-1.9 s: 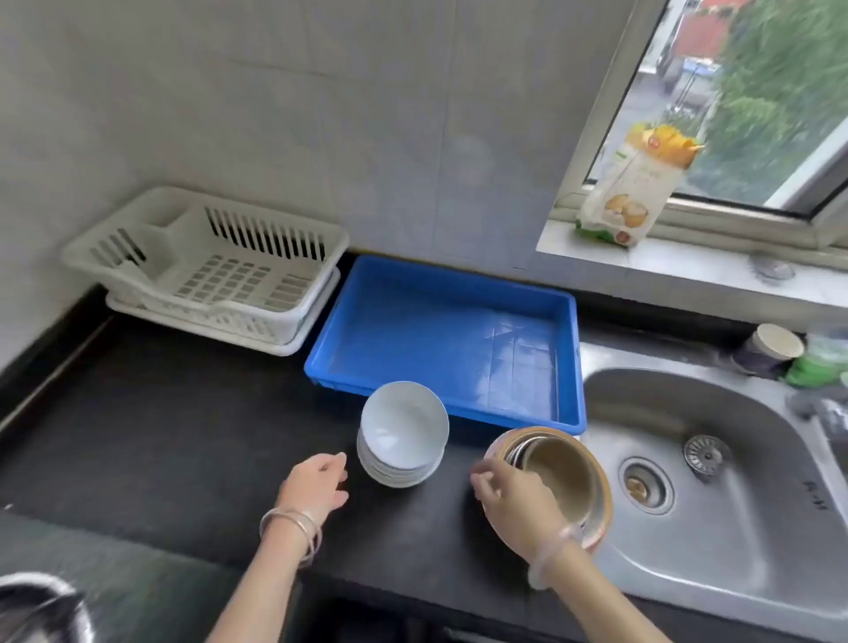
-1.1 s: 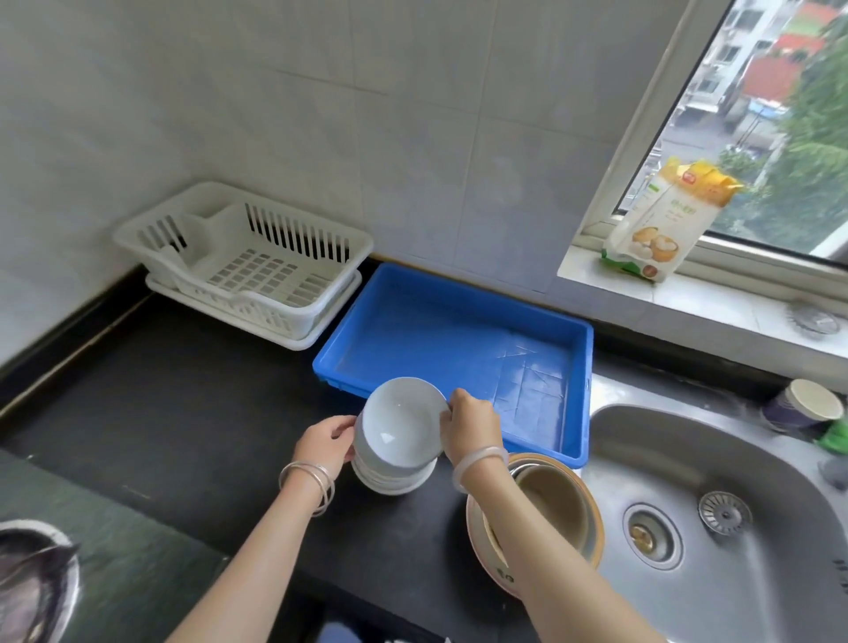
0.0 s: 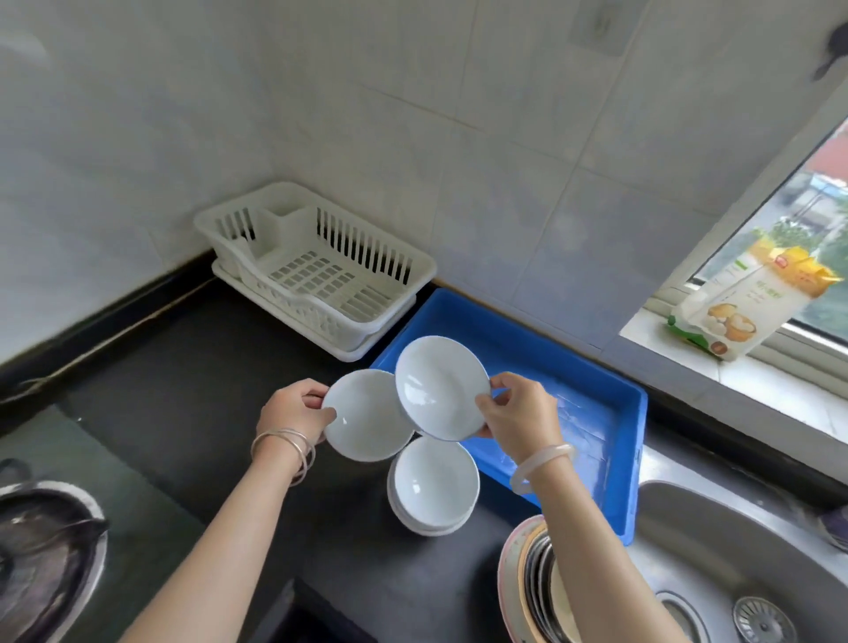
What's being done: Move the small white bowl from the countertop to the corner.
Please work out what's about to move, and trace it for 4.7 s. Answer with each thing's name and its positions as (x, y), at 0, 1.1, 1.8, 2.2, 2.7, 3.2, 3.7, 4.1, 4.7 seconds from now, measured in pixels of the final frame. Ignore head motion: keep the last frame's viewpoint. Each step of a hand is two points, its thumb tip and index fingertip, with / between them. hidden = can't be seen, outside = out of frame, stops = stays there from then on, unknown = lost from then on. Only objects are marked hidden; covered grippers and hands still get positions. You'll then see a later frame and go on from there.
small white bowl: (441, 387) (232, 326) (207, 307) (192, 295) stops
small white bowl: (367, 415) (146, 352) (134, 336) (125, 329) stops
small white bowl: (436, 483) (436, 483) (436, 483) (436, 483) (436, 483) (436, 483) (436, 481) (445, 476) (478, 463)
left hand: (331, 412)/(337, 396) (126, 378)/(112, 370) (122, 360)/(113, 361) (117, 351)/(105, 355) (129, 358)/(118, 357) (317, 419)/(326, 411) (401, 471)/(403, 450) (394, 455)/(404, 452) (401, 444)/(412, 447)
right hand: (485, 397)/(480, 398) (261, 329)/(262, 326) (226, 320)/(236, 318) (208, 310)/(220, 310) (213, 301)/(220, 305) (353, 359)/(340, 357) (465, 461)/(467, 457) (484, 452)/(488, 454) (518, 448)/(522, 453)

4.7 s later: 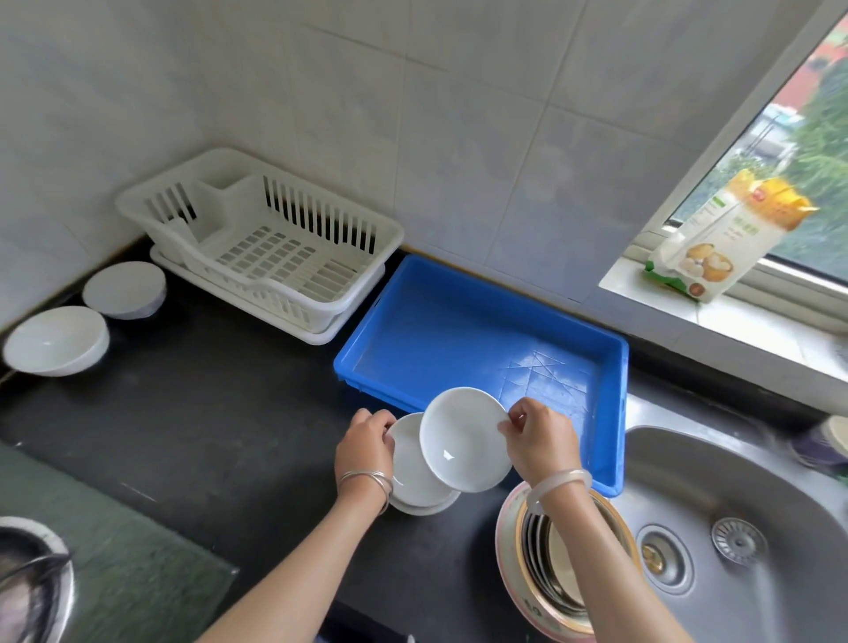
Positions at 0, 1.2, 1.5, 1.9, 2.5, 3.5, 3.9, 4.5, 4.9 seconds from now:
small white bowl: (466, 439) (246, 356) (221, 361) (223, 350) (183, 321) stops
small white bowl: (415, 463) (158, 403) (139, 412) (141, 401) (119, 379) stops
small bluish-white bowl: hidden hidden hidden hidden hidden (418, 465) (419, 466) (434, 459) (419, 430)
wider white bowl: hidden hidden hidden hidden hidden hidden hidden (394, 475) (368, 453)
left hand: (384, 428)/(396, 430) (122, 432)/(117, 416) (108, 444)/(102, 433) (119, 431)/(112, 426) (100, 408)/(90, 408) (356, 445)/(358, 431) (380, 472)/(380, 442) (384, 471)/(386, 445) (339, 463)/(337, 436)
right hand: (506, 417)/(510, 423) (282, 352)/(284, 347) (257, 361)/(260, 356) (249, 364)/(259, 347) (206, 332)/(218, 318) (424, 410)/(417, 405) (447, 457)/(463, 448) (479, 445)/(471, 430) (462, 423)/(457, 412)

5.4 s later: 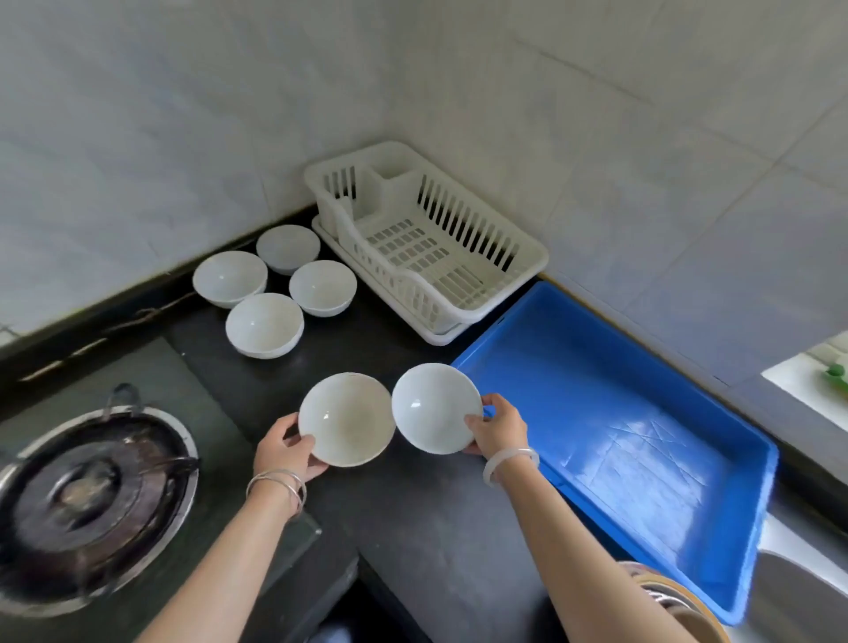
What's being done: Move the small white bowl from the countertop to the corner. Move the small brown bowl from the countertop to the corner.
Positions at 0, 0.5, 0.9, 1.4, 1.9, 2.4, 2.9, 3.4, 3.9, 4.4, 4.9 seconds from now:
small bluish-white bowl: (437, 408) (403, 386) (396, 379) (369, 340) (363, 334) stops
wider white bowl: (346, 419) (318, 411) (314, 405) (300, 384) (302, 384) (296, 376) stops
small brown bowl: (689, 623) (689, 623) (689, 623) (689, 623) (689, 623) (689, 623) (689, 623) outside outside outside (663, 555)
small brown bowl: hidden hidden hidden hidden hidden hidden hidden hidden outside outside (559, 533)
left hand: (313, 441)/(308, 414) (287, 439)/(276, 414) (286, 436)/(270, 415) (274, 414)/(257, 395) (273, 410)/(261, 397) (354, 438)/(354, 428) (627, 580)/(628, 568) (654, 621)/(663, 601) (663, 621)/(657, 617) (665, 593)/(662, 604) (515, 495)/(516, 505)
right hand: (471, 417)/(473, 404) (430, 401)/(439, 386) (416, 399)/(431, 388) (390, 363)/(395, 353) (386, 352)/(392, 347) (452, 387)/(437, 386) (712, 616)/(706, 604) outside outside outside (693, 569)/(691, 561)

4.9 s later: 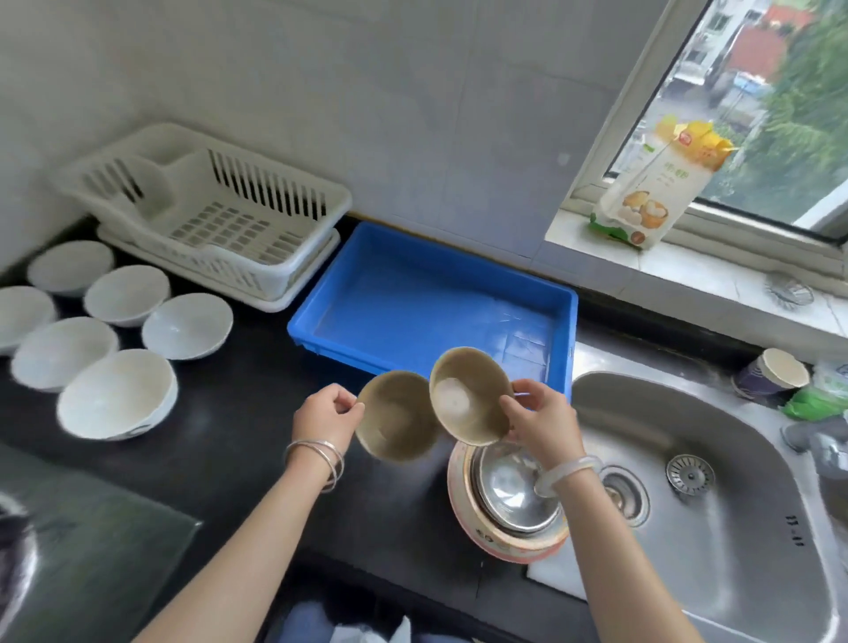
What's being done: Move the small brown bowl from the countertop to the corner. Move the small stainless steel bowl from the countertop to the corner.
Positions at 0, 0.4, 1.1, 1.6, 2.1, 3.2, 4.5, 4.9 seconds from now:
small brown bowl: (470, 395) (327, 383) (255, 366) (245, 365) stops
small brown bowl: (396, 416) (252, 432) (202, 435) (207, 435) (201, 431) stops
small stainless steel bowl: (518, 487) (518, 487) (518, 487) (518, 487) (518, 487) (526, 479) (485, 411) (372, 408)
small stainless steel bowl: hidden hidden hidden hidden hidden hidden (407, 426) (314, 466)
left hand: (359, 404)/(358, 411) (209, 443)/(208, 442) (155, 458)/(157, 454) (159, 452)/(159, 448) (171, 444)/(163, 430) (482, 450)/(485, 437) (366, 422)/(366, 418) (265, 477)/(264, 466)
right hand: (503, 398)/(500, 392) (364, 383)/(359, 378) (287, 368)/(292, 358) (276, 367)/(282, 359) (340, 369)/(326, 371) (568, 468)/(572, 477) (526, 411)/(523, 404) (413, 402)/(409, 399)

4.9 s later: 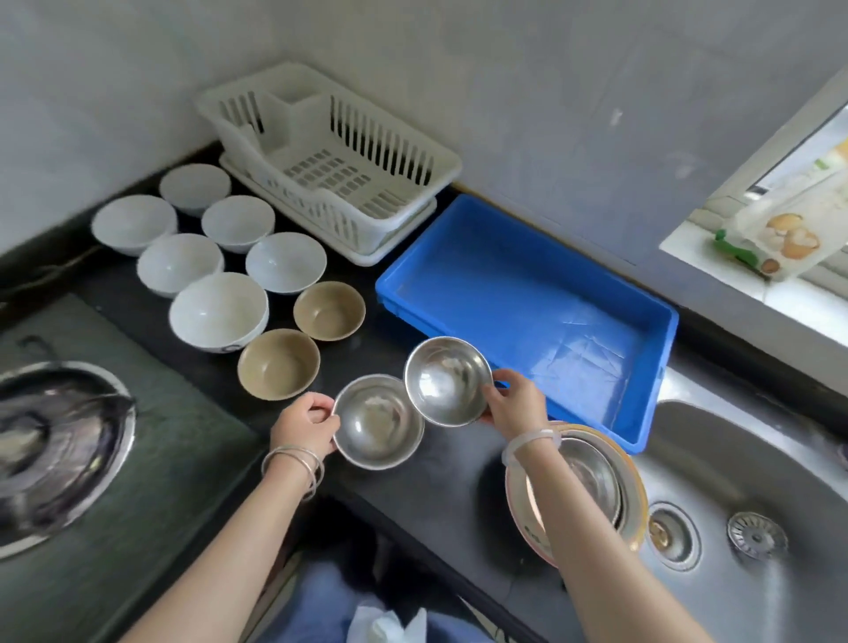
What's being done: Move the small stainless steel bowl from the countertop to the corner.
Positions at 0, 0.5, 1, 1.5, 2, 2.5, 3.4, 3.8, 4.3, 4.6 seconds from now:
small stainless steel bowl: (448, 381) (397, 365) (382, 357) stops
small stainless steel bowl: (378, 422) (339, 423) (333, 421) stops
small stainless steel bowl: (583, 483) (583, 483) (583, 483) (583, 483) (583, 483) (583, 483) (610, 491) (636, 493) (662, 494) (658, 461)
small stainless steel bowl: hidden hidden hidden hidden hidden hidden (581, 508) (581, 508) (586, 490) (568, 454)
left hand: (335, 420)/(338, 409) (300, 425)/(301, 416) (294, 420)/(295, 411) (285, 419)/(295, 408) (397, 395)/(402, 384) (542, 459)/(554, 433) (553, 451)/(545, 441) (543, 448)/(547, 434) (559, 434)/(559, 434) (523, 402)/(527, 407)
right hand: (488, 384)/(483, 380) (431, 370)/(432, 364) (415, 362)/(418, 358) (423, 366)/(420, 365) (550, 418)/(541, 415) (608, 504)/(632, 495) (648, 504)/(655, 517) (671, 515)/(678, 527) (697, 518)/(703, 525) (689, 479)/(692, 467)

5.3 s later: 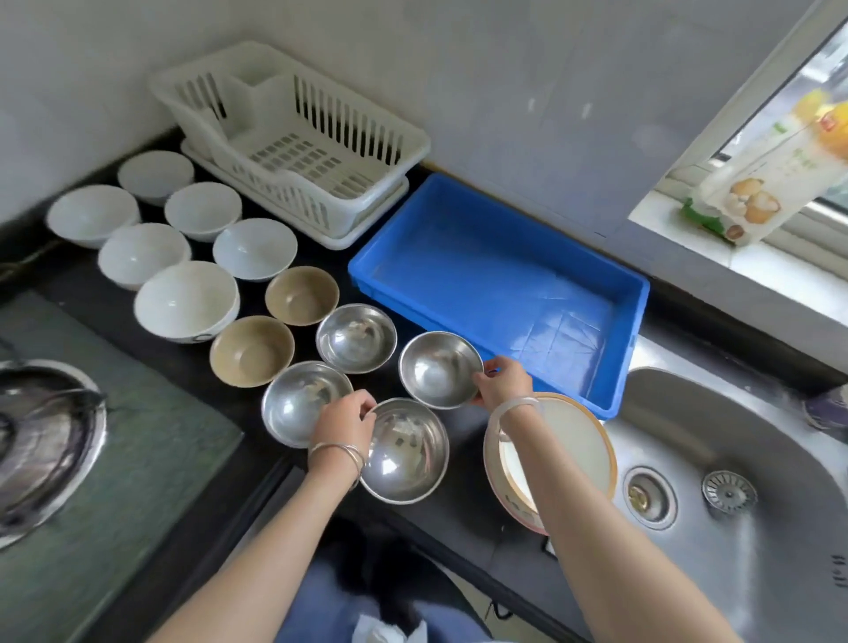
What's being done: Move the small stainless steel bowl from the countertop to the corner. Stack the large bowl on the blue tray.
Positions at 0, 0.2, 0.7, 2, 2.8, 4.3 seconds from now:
small stainless steel bowl: (401, 451) (399, 452) (395, 447) (386, 441) stops
large orange-rimmed bowl: (558, 456) (558, 456) (558, 456) (549, 455) (531, 436) (631, 570)
left hand: (370, 410)/(378, 413) (372, 405)/(378, 408) (362, 404)/(381, 393) (504, 429)/(499, 419) (480, 391)/(490, 391) (581, 509)/(589, 493)
right hand: (475, 376)/(475, 371) (475, 385)/(469, 382) (464, 383)/(462, 375) (600, 472)/(589, 465) (583, 474)/(573, 481) (693, 620)/(690, 613)

